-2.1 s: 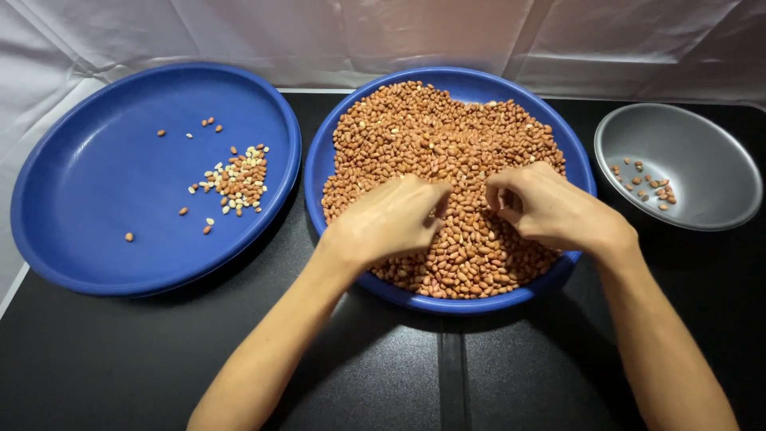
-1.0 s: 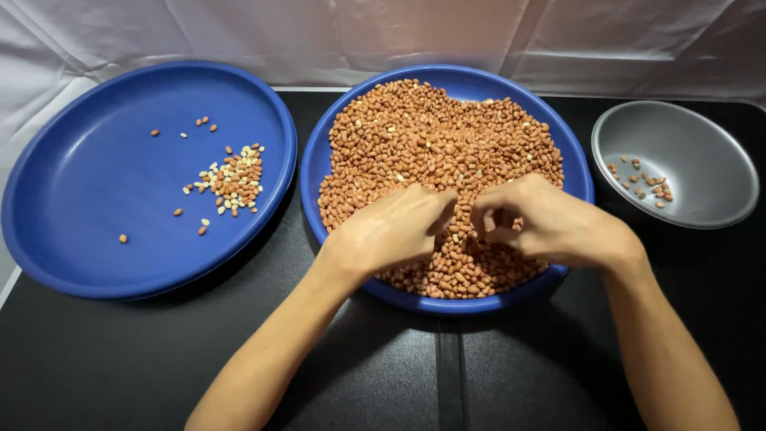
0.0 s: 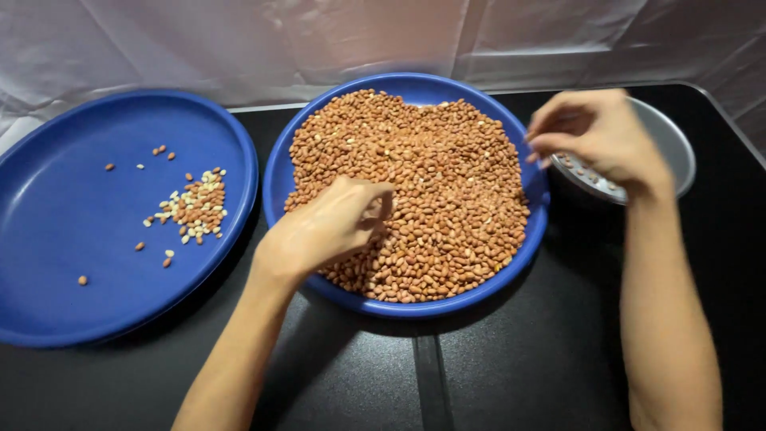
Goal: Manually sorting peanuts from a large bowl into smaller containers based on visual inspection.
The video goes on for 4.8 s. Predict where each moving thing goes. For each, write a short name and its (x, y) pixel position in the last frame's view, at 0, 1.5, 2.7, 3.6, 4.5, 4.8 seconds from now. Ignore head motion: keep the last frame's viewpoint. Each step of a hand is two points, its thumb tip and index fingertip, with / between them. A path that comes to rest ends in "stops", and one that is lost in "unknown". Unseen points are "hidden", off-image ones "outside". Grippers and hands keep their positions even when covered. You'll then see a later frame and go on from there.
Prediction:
left hand: (380, 234)/(377, 228) (343, 239)/(364, 215) (359, 241)/(365, 244) (369, 249)/(373, 242) (403, 222)/(408, 209) (412, 216)/(420, 208)
right hand: (527, 150)/(530, 137) (432, 222)/(418, 224) (408, 253)/(386, 249) (440, 227)/(434, 226) (429, 221)/(419, 222) (424, 217)/(427, 221)

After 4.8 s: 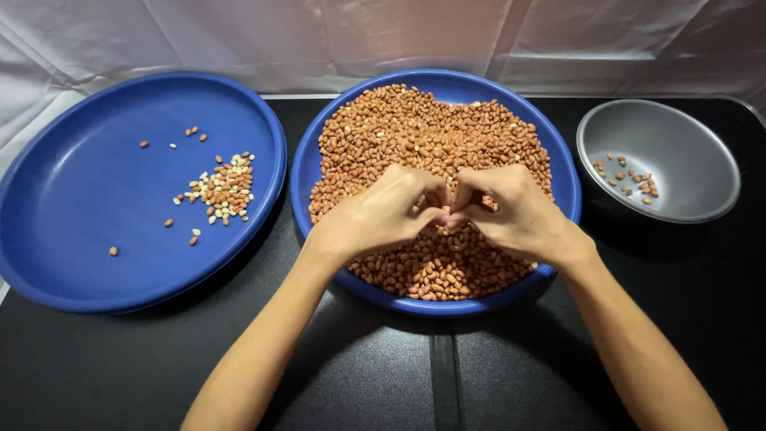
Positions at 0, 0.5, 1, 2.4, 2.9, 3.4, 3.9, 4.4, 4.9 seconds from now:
small tan peanut: hidden hidden hidden (139, 172) (99, 176) stops
round reddish peanut: (446, 215) (457, 212) hidden (159, 194) (101, 230) stops
left hand: (443, 213)/(451, 206) (449, 210)/(458, 211) (459, 208)/(461, 201) (297, 177)/(296, 152) (389, 257)/(409, 181) (404, 190)/(421, 169) (411, 182)/(413, 168) (406, 198)/(429, 169) (430, 215)/(445, 189)
right hand: (454, 214)/(458, 218) (450, 216)/(463, 207) (450, 179)/(449, 189) (471, 191)/(479, 174) (475, 265)/(447, 189) (460, 191)/(460, 191) (480, 180)/(466, 189) (481, 179)/(460, 185) (475, 189)/(467, 185)

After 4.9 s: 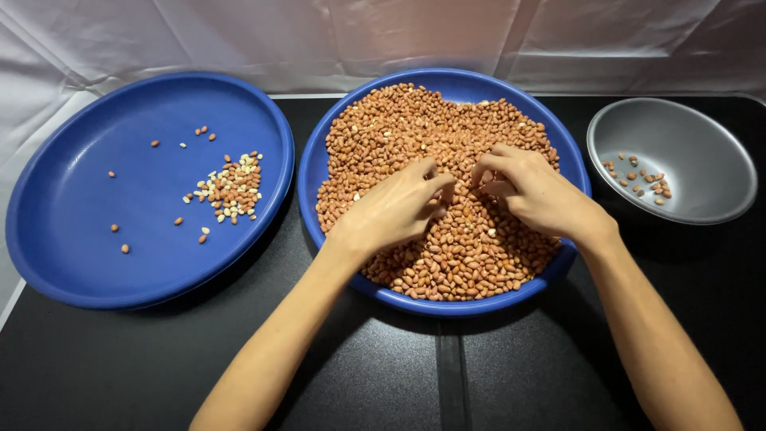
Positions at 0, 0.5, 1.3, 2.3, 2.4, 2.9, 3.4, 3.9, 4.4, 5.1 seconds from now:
left hand: (437, 215)/(453, 188) (397, 197)/(433, 166) (414, 209)/(437, 186) (426, 252)/(438, 234) (428, 253)/(441, 230) (429, 250)/(423, 236) (431, 233)/(425, 235) (387, 208)/(390, 204) (401, 224)/(402, 225) (398, 192)/(403, 184)
right hand: (483, 189)/(475, 184) (459, 206)/(450, 197) (492, 204)/(489, 199) (531, 196)/(468, 178) (535, 198)/(463, 165) (481, 256)/(476, 230) (484, 253)/(485, 252) (487, 211)/(467, 202) (470, 221)/(461, 221) (503, 196)/(493, 193)

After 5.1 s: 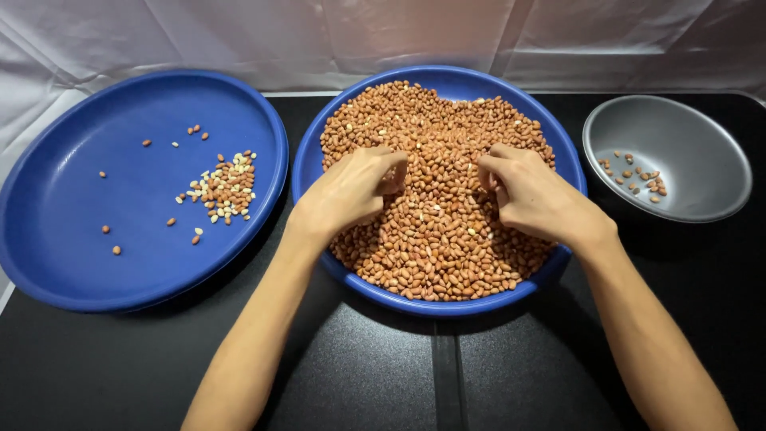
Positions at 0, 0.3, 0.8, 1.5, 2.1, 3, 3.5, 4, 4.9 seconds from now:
small brown peanut: hidden hidden hidden hidden hidden (458, 181) (456, 185) (157, 141) (157, 141)
left hand: (393, 190)/(397, 181) (379, 196)/(389, 179) (379, 196)/(384, 188) (367, 200)/(370, 203) (384, 193)/(381, 188) (446, 189)/(461, 179) (446, 189)/(458, 183) (239, 146)/(237, 120) (398, 176)/(385, 162)
right hand: (499, 193)/(489, 190) (517, 192)/(495, 182) (517, 193)/(488, 177) (517, 191)/(487, 171) (480, 195)/(429, 186) (453, 184)/(462, 169) (457, 182)/(479, 167) (497, 153)/(509, 144) (498, 188)/(475, 164)

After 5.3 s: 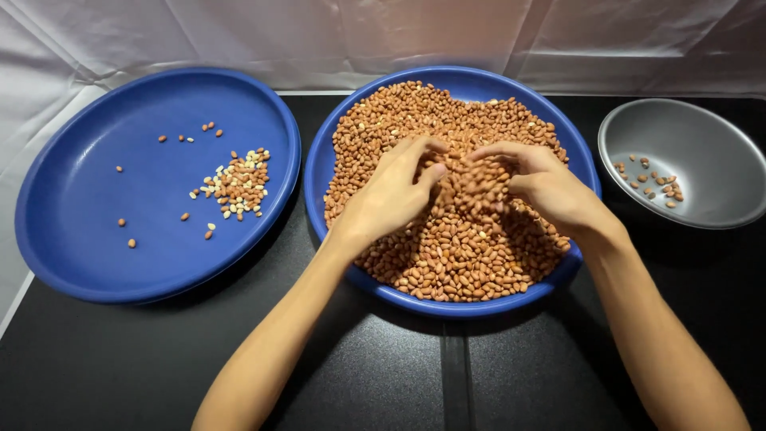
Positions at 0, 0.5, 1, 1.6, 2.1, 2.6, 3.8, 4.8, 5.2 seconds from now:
left hand: (442, 167)/(448, 152) (433, 170)/(468, 156) (440, 176)/(466, 164) (436, 205)/(456, 181) (436, 219)/(461, 192) (426, 201)/(440, 175) (437, 213)/(454, 190) (459, 202)/(473, 191) (458, 206)/(469, 194)
right hand: (520, 188)/(467, 154) (498, 184)/(461, 164) (483, 189)/(460, 181) (520, 202)/(473, 192) (496, 197)/(471, 191) (466, 220)/(456, 197) (471, 227)/(463, 221) (475, 204)/(479, 202) (473, 212)/(461, 196)

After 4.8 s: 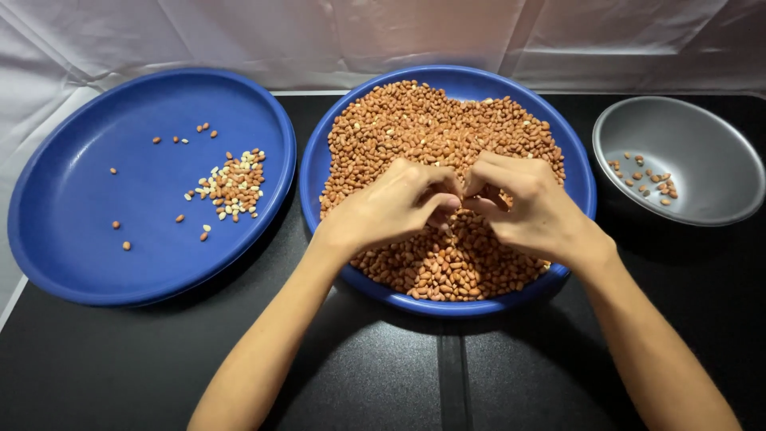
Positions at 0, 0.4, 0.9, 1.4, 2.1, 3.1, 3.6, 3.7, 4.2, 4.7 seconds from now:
reddish-brown peanut: hidden hidden hidden (457, 198) hidden hidden (232, 131) (227, 130) (203, 125) (203, 125)
left hand: (454, 201)/(467, 191) (453, 205)/(464, 193) (439, 190)/(447, 187) (453, 207)/(457, 200) (445, 207)/(447, 203) (406, 192)/(413, 188) (233, 144)/(211, 107) (270, 153)/(264, 110) (347, 197)/(348, 205) (351, 206)/(357, 186)
right hand: (470, 203)/(474, 201) (468, 212)/(456, 196) (473, 191)/(469, 191) (463, 190)/(460, 181) (493, 167)/(476, 145) (490, 188)/(469, 154) (489, 188)/(476, 164) (491, 192)/(479, 133) (523, 216)/(470, 180) (502, 207)/(489, 200)

